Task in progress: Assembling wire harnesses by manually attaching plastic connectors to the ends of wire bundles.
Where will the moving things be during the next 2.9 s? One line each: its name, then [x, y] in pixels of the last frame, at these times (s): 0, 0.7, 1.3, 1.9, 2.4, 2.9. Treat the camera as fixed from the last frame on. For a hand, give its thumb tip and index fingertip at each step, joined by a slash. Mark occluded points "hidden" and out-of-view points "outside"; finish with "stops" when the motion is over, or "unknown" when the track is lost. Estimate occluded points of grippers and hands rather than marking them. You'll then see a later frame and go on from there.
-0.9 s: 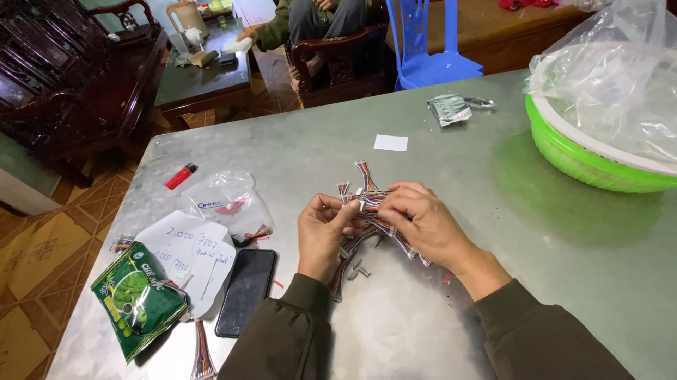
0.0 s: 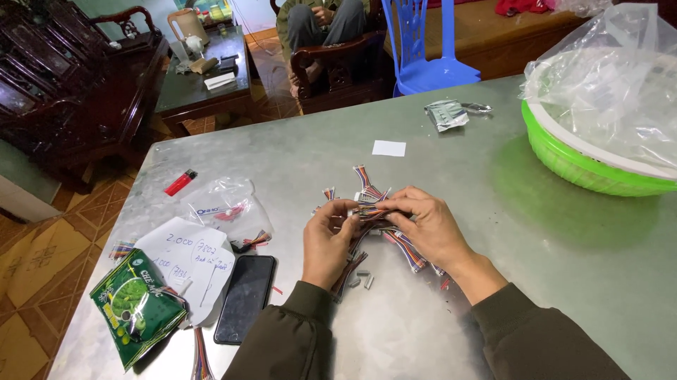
multicolored wire harness with white connector: [369, 210] [387, 193] [387, 193] [387, 193] hidden hidden
multicolored wire bundle: [348, 272] [348, 272] hidden hidden [372, 223] [374, 217]
left hand: [356, 218]/[357, 206] [340, 208]/[347, 239] [372, 236]/[364, 232] [338, 210]/[351, 214] [352, 214]/[348, 237] [376, 229]/[366, 249]
right hand: [389, 217]/[377, 207] [364, 265]/[359, 241] [380, 230]/[370, 227] [353, 274]/[350, 266] [423, 209]/[429, 195] [417, 263]/[431, 254]

